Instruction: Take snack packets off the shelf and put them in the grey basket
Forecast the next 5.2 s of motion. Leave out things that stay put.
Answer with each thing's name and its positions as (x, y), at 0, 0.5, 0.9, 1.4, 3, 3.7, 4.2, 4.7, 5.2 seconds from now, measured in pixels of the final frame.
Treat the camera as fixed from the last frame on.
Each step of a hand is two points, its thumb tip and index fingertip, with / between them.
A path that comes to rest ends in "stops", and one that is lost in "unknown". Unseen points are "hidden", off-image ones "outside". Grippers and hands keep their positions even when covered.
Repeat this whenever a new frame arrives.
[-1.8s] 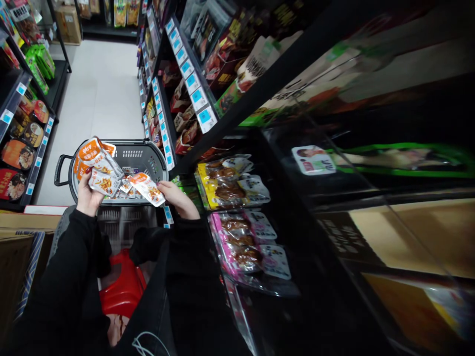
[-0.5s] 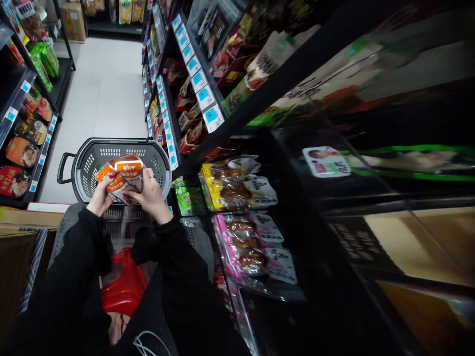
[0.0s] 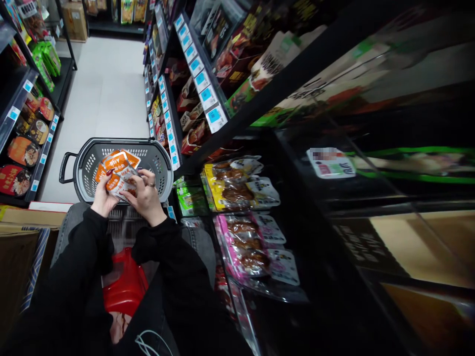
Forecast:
orange and white snack packet: hidden hidden (136, 179) (185, 179) (185, 180) hidden hidden hidden hidden
orange and white snack packet: hidden hidden hidden hidden hidden hidden (118, 174) (131, 177) (186, 177)
left hand: (113, 172)/(116, 168) (108, 169)/(115, 164) (114, 172)/(115, 164) (109, 171)/(111, 161) (106, 168)/(108, 161) (105, 169)/(107, 160) (112, 171)/(112, 164) (118, 171)/(119, 164) (112, 166)/(112, 162)
right hand: (123, 190)/(127, 177) (127, 190)/(133, 195) (141, 180)/(144, 185) (163, 176)/(170, 186) (163, 172)/(166, 187) unknown

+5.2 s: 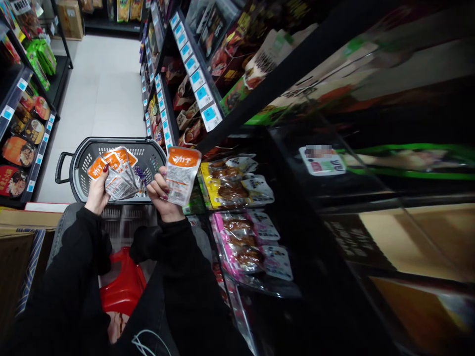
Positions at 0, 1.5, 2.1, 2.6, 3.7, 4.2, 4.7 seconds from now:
orange and white snack packet: hidden hidden hidden hidden (124, 182) (146, 166) (149, 167)
left hand: (108, 166)/(109, 161) (108, 166)/(109, 162) (108, 167)/(109, 163) (106, 166)/(107, 161) (114, 169)/(117, 166) (120, 172)/(118, 167) (110, 167)/(110, 163)
right hand: (162, 170)/(165, 175) (152, 176)/(156, 184) (152, 174)/(158, 182) (157, 174)/(159, 181) (125, 181)/(128, 183) (153, 171)/(154, 174) (158, 169)/(162, 168)

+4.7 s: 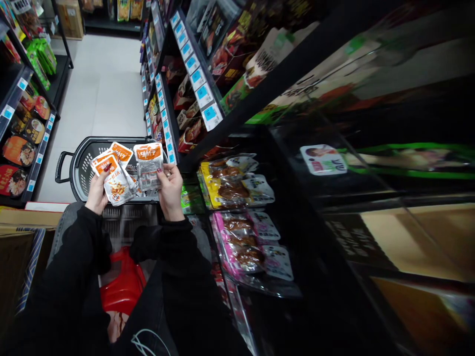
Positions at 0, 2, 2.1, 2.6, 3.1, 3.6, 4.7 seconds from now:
orange and white snack packet: (149, 166) (142, 180) hidden hidden hidden hidden hidden
orange and white snack packet: hidden hidden hidden hidden (132, 177) (156, 169) (184, 176)
left hand: (110, 167)/(110, 163) (107, 166)/(107, 161) (107, 166)/(107, 162) (119, 172)/(116, 167) (118, 171)/(115, 165) (112, 168)/(109, 164) (114, 169)/(111, 164)
right hand: (158, 168)/(162, 167) (147, 174)/(154, 177) unknown

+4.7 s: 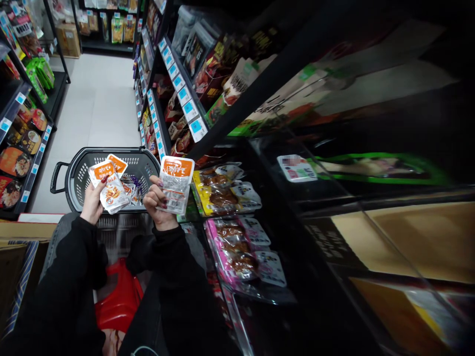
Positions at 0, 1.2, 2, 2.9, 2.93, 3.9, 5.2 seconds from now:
orange and white snack packet: hidden (115, 187) (141, 180) (172, 182) (174, 181) (143, 181) hidden
right hand: (159, 178)/(160, 187) (128, 184)/(132, 183) (144, 178)/(147, 179) (156, 184)/(159, 190) (157, 185)/(159, 191) (147, 180)/(150, 185) (138, 180)/(142, 180)

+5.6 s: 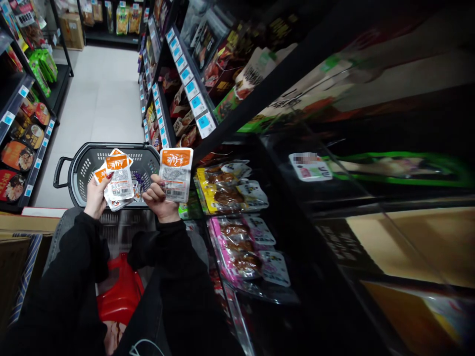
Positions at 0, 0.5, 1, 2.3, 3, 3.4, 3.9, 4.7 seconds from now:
orange and white snack packet: (175, 174) (174, 175) (181, 182) hidden hidden hidden hidden hidden
orange and white snack packet: (120, 177) (120, 177) (120, 177) (134, 177) (150, 175) (150, 175) (150, 177) hidden
right hand: (157, 176)/(162, 185) (154, 179)/(161, 188) (161, 181)/(159, 193) (141, 175)/(145, 177) (158, 172)/(163, 176) (158, 172)/(163, 176) (157, 175)/(161, 178) (117, 194)/(121, 189)

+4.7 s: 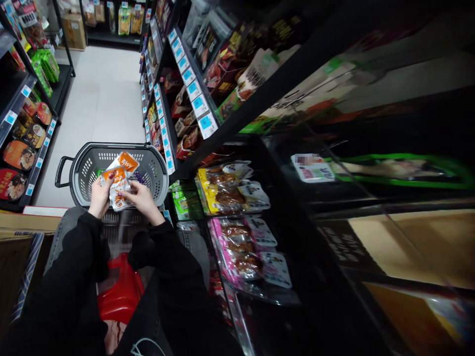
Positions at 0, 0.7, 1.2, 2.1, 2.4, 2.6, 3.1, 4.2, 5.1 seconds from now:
orange and white snack packet: (119, 189) (143, 171) (169, 171) (176, 173) (173, 175) (139, 170) (141, 170) (125, 177) hidden
left hand: (116, 174)/(114, 173) (120, 181)/(112, 167) (124, 184)/(117, 168) (123, 182)/(117, 169) (123, 182)/(117, 169) (123, 182)/(116, 168) (124, 181)/(115, 164) (125, 180)/(124, 175) unknown
right hand: (118, 193)/(122, 188) (147, 174)/(149, 176) (159, 173)/(159, 184) (160, 173)/(163, 187) (156, 176)/(159, 186) (145, 175)/(146, 182) (147, 175)/(145, 178) (129, 185)/(131, 180) (225, 277)/(213, 269)

